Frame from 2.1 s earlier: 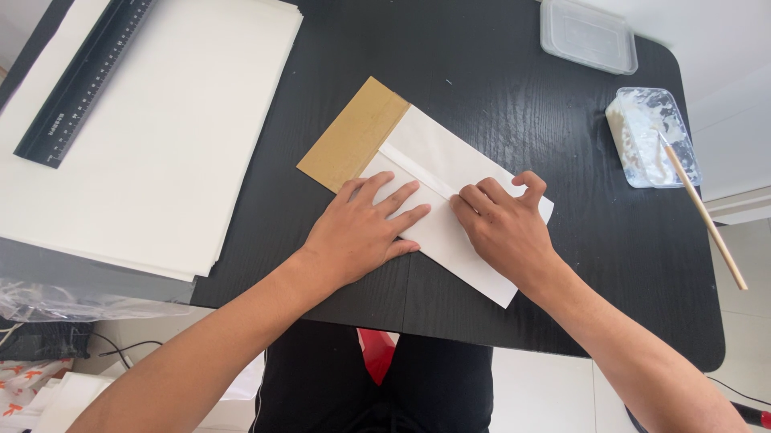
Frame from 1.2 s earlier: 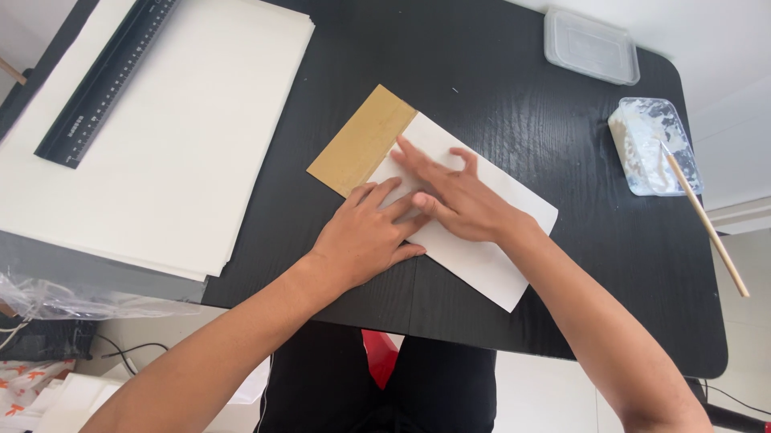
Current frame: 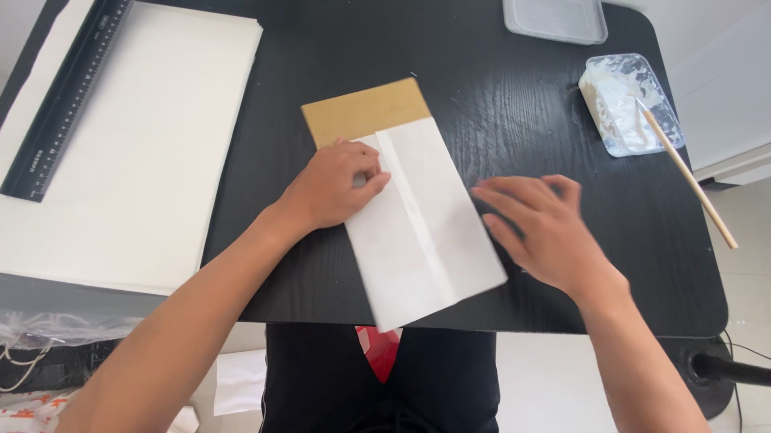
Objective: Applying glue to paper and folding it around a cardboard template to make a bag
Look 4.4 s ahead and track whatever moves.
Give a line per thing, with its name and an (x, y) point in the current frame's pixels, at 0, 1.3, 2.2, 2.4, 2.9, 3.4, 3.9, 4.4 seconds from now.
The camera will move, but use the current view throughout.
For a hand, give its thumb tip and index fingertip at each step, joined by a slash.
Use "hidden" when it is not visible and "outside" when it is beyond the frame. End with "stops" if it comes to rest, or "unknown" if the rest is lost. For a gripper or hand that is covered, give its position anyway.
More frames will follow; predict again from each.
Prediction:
white paper bag wrapped around a brown cardboard template: (401, 198) (394, 191) (388, 188) (389, 187) (387, 182) (387, 172) (386, 163) (385, 163)
left hand: (386, 175)/(369, 190) (396, 219)/(394, 218) (360, 162)/(364, 139) (362, 160)/(365, 138) (364, 156)/(366, 137) (356, 147)/(358, 126) (350, 137)/(349, 116) (350, 140)/(352, 118)
right hand: (485, 221)/(475, 198) (403, 149)/(399, 107) (391, 174)/(385, 121) (377, 194)/(368, 133) (371, 238)/(360, 154) (386, 202)/(387, 132) (404, 191)/(394, 142) (386, 213)/(385, 147)

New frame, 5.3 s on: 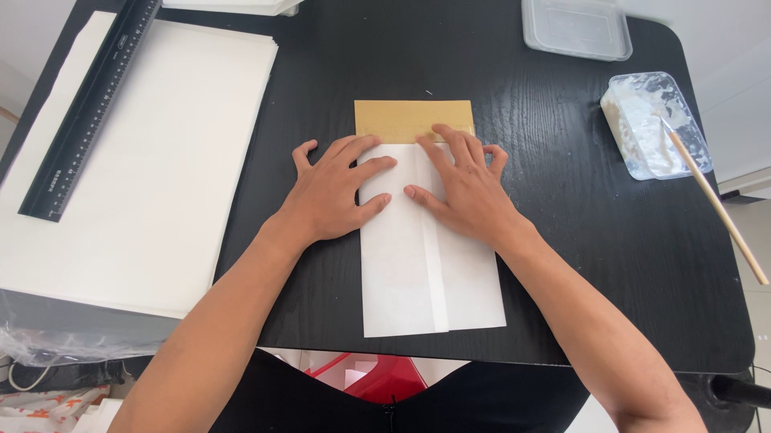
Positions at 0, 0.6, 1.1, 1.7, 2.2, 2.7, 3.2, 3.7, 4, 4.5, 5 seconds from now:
white paper bag wrapped around a brown cardboard template: (423, 210) (422, 202) (421, 201) (421, 201) (421, 201) (421, 201) (421, 201) (419, 197) (422, 186) stops
left hand: (385, 197)/(393, 166) (386, 188)/(393, 159) (387, 187)/(392, 160) (387, 187)/(393, 158) (389, 186)/(391, 160) (390, 187)/(391, 160) (389, 186)/(390, 162) (387, 182)/(388, 156) (402, 230)/(410, 215) (436, 339)/(445, 304) (437, 337)/(439, 298)
right hand: (405, 188)/(419, 145) (408, 200)/(418, 139) (411, 275)/(408, 154) (409, 268)/(407, 150) (414, 305)/(385, 182) (432, 315)/(388, 189) (425, 328)/(374, 217) (415, 203)/(410, 158) (419, 191)/(415, 153) stops

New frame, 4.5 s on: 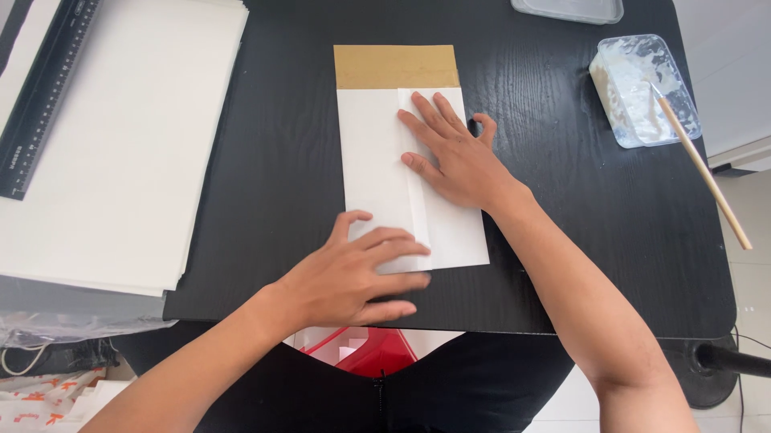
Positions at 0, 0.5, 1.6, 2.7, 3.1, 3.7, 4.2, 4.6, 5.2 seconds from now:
left hand: (414, 309)/(425, 274) (417, 307)/(419, 268) (413, 313)/(419, 273) (437, 220)/(459, 195) (421, 188)/(440, 159) (384, 158)/(394, 135) (385, 158)/(391, 137) (380, 158)/(391, 134) (396, 182)/(407, 176)
right hand: (401, 155)/(401, 119) (401, 155)/(400, 119) (401, 156)/(400, 120) (410, 155)/(398, 104) (414, 151)/(409, 100) (417, 160)/(412, 121) (358, 313)/(348, 228) (374, 359)/(362, 312) (377, 333)/(403, 273)

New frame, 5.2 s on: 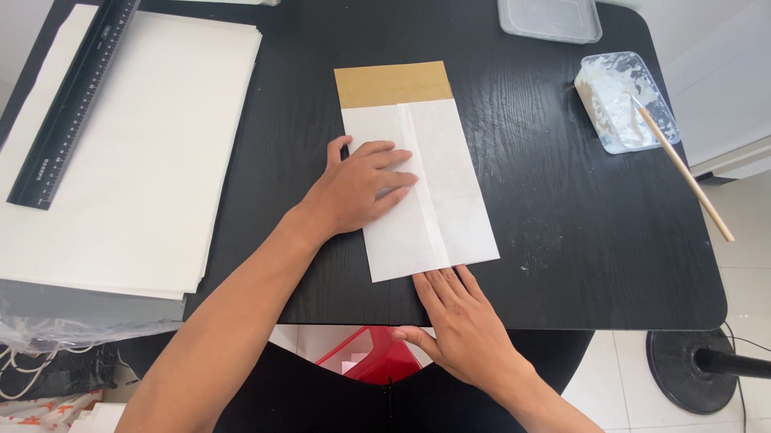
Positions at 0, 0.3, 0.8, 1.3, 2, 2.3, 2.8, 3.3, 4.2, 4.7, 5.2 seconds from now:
left hand: (403, 189)/(413, 184) (401, 185)/(409, 186) (403, 184)/(408, 187) (410, 174)/(403, 188) (398, 171)/(391, 191) (415, 195)/(411, 199) (401, 183)/(369, 214) (390, 179)/(372, 217) (386, 222)/(389, 211) (441, 185)/(452, 188) (463, 172)/(483, 177)
right hand: (391, 332)/(413, 274) (386, 320)/(406, 256) (385, 299)/(402, 234) (385, 278)/(404, 220) (374, 266)/(399, 207) (375, 279)/(399, 224) (378, 279)/(399, 229) (395, 296)/(400, 250) (421, 294)/(425, 248) (419, 293)/(429, 249) (420, 291)/(432, 248)

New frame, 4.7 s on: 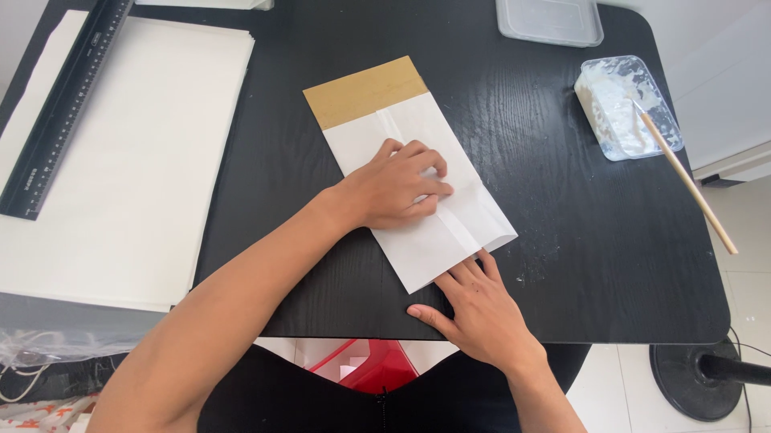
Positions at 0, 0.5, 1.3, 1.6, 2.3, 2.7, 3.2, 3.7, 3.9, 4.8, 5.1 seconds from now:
white paper bag wrapped around a brown cardboard template: (408, 167) (409, 169) (408, 169) (408, 170) (403, 169) (389, 160) (386, 160) (380, 157) (383, 157) (397, 154) (398, 154)
left hand: (434, 196)/(446, 198) (457, 182)/(478, 186) (350, 221)/(384, 228) (341, 227)/(370, 232) (344, 211)/(367, 229) (361, 211)/(372, 213) (383, 198)/(382, 204) (383, 201)/(384, 205) (380, 201)/(383, 205) (355, 185)/(361, 183) (354, 184)/(362, 181)
right hand: (410, 307)/(421, 262) (411, 306)/(424, 261) (411, 307)/(421, 257) (410, 307)/(420, 256) (399, 289)/(415, 237) (402, 266)/(422, 220) (391, 243)/(431, 173) (401, 235)/(443, 162) (482, 171)/(484, 138) (465, 180)/(460, 175) (466, 197)/(458, 185)

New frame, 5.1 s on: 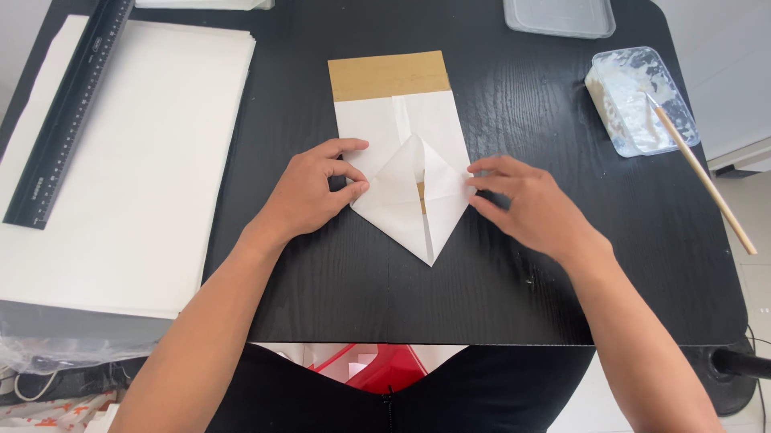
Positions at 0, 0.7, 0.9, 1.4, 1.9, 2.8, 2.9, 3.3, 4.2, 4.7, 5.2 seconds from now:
left hand: (359, 187)/(367, 184) (360, 186)/(363, 186) (360, 187)/(363, 187) (360, 187)/(361, 187) (359, 187)/(362, 187) (361, 188)/(362, 187) (360, 187)/(362, 188) (361, 186)/(362, 187) (361, 187)/(364, 185) (362, 187)/(370, 174) (469, 165)/(455, 160)
right hand: (473, 198)/(465, 186) (461, 268)/(434, 263) (461, 265)/(439, 264) (347, 271)/(358, 209) (383, 307)/(403, 248) (444, 255)/(456, 212) (441, 267)/(449, 227) (437, 304)/(433, 274) (481, 228)/(464, 218) (466, 184)/(465, 179) (464, 185)/(468, 182)

